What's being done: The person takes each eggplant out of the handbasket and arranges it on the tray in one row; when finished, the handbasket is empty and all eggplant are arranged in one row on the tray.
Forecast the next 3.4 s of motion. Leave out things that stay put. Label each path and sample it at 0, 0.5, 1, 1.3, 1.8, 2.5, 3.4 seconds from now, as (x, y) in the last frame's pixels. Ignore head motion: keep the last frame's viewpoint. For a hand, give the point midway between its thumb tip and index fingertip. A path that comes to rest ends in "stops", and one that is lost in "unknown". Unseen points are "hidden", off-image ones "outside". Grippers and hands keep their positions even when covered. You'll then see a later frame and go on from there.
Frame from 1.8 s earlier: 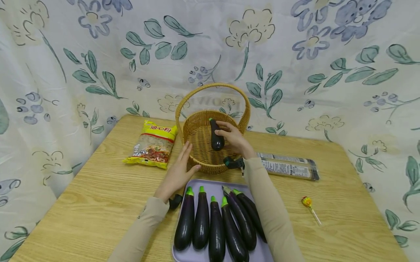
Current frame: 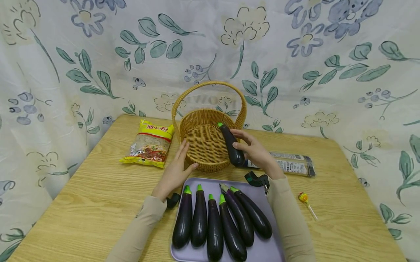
dark purple eggplant with green stem: (232, 145) (252, 156) (264, 167) (267, 171) (268, 177) (272, 189) (272, 200)
right hand: (228, 137) (250, 147) (262, 157) (265, 160) (266, 167) (268, 178) (267, 189)

